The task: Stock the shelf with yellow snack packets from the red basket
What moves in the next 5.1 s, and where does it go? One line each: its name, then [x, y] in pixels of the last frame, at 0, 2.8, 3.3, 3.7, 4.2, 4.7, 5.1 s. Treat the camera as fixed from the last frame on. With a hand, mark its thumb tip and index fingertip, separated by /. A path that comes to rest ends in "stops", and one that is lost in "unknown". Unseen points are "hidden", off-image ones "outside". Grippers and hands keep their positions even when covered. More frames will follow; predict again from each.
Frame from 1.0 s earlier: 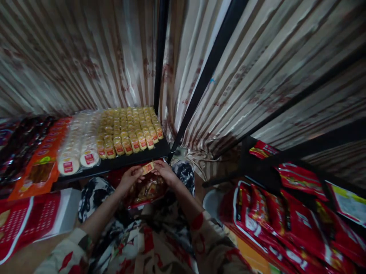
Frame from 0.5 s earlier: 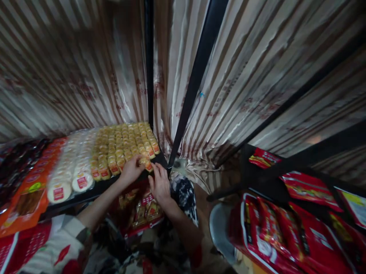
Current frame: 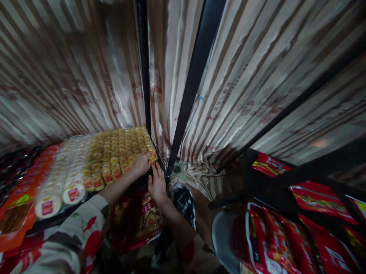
yellow snack packet with red label: hidden hidden [136, 209] [133, 210] [133, 207] [145, 177] [155, 161]
left hand: [150, 160]/[153, 156] [131, 208]/[132, 209] [127, 214]/[129, 209] [125, 214]/[125, 210] [129, 209]/[128, 201] [141, 178]/[142, 168] [154, 161]/[158, 154]
right hand: [151, 177]/[152, 165] [136, 208]/[134, 208] [139, 212]/[139, 198] [139, 215]/[135, 204] [137, 218]/[135, 208] [149, 198]/[147, 183] [154, 183]/[156, 167]

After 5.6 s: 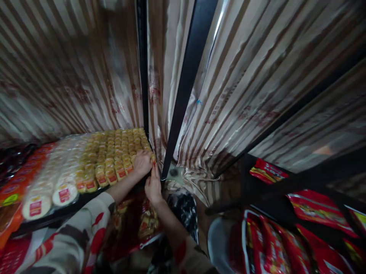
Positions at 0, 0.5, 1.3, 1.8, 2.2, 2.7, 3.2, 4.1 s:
left hand: [151, 158]/[153, 156] [150, 160]/[152, 157] [102, 199]/[107, 184] [109, 191]/[109, 179] [109, 188]/[108, 177] [107, 188]/[108, 178] stops
right hand: [150, 180]/[152, 163] [151, 179]/[149, 165] [145, 178]/[145, 170] [95, 160]/[100, 149] [78, 157]/[89, 147] unknown

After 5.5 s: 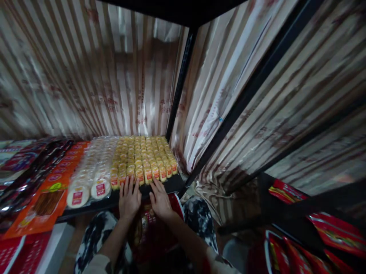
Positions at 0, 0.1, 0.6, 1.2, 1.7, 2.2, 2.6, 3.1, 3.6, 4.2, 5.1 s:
left hand: [137, 191]/[139, 179] [137, 191]/[139, 179] [141, 190]/[143, 177] [156, 189]/[159, 180] [156, 187]/[159, 178] [154, 187]/[159, 176] [153, 186]/[158, 176] [153, 186]/[159, 175] [157, 186]/[159, 175] stops
right hand: [153, 194]/[149, 182] [152, 193]/[149, 181] [155, 194]/[150, 182] [169, 186]/[163, 177] [153, 157]/[151, 149] [141, 147]/[143, 142] [141, 147]/[143, 143] [139, 143]/[144, 138] [139, 143]/[142, 139] [138, 140]/[142, 137] [170, 183]/[169, 172]

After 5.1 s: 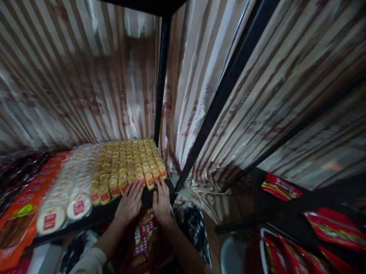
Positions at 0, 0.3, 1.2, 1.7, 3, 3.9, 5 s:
left hand: [141, 199]/[144, 186] [141, 199]/[145, 187] [158, 195]/[162, 184] [157, 194]/[159, 187] [156, 194]/[160, 183] stops
right hand: [157, 192]/[156, 180] [157, 194]/[154, 181] [163, 187]/[161, 176] [143, 164]/[144, 158] [138, 157]/[141, 151] [136, 152]/[140, 147] [158, 156]/[159, 150]

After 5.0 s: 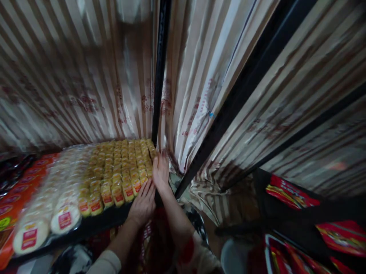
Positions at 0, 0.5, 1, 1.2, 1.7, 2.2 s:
left hand: [154, 201]/[158, 187] [154, 202]/[158, 188] [157, 203]/[160, 189] [158, 202]/[163, 189] [161, 197]/[166, 185] [161, 197]/[166, 184]
right hand: [156, 159]/[157, 152] [159, 188]/[162, 178] [161, 187]/[161, 177] [164, 186]/[162, 177] [162, 185]/[162, 176] [161, 171]/[162, 166]

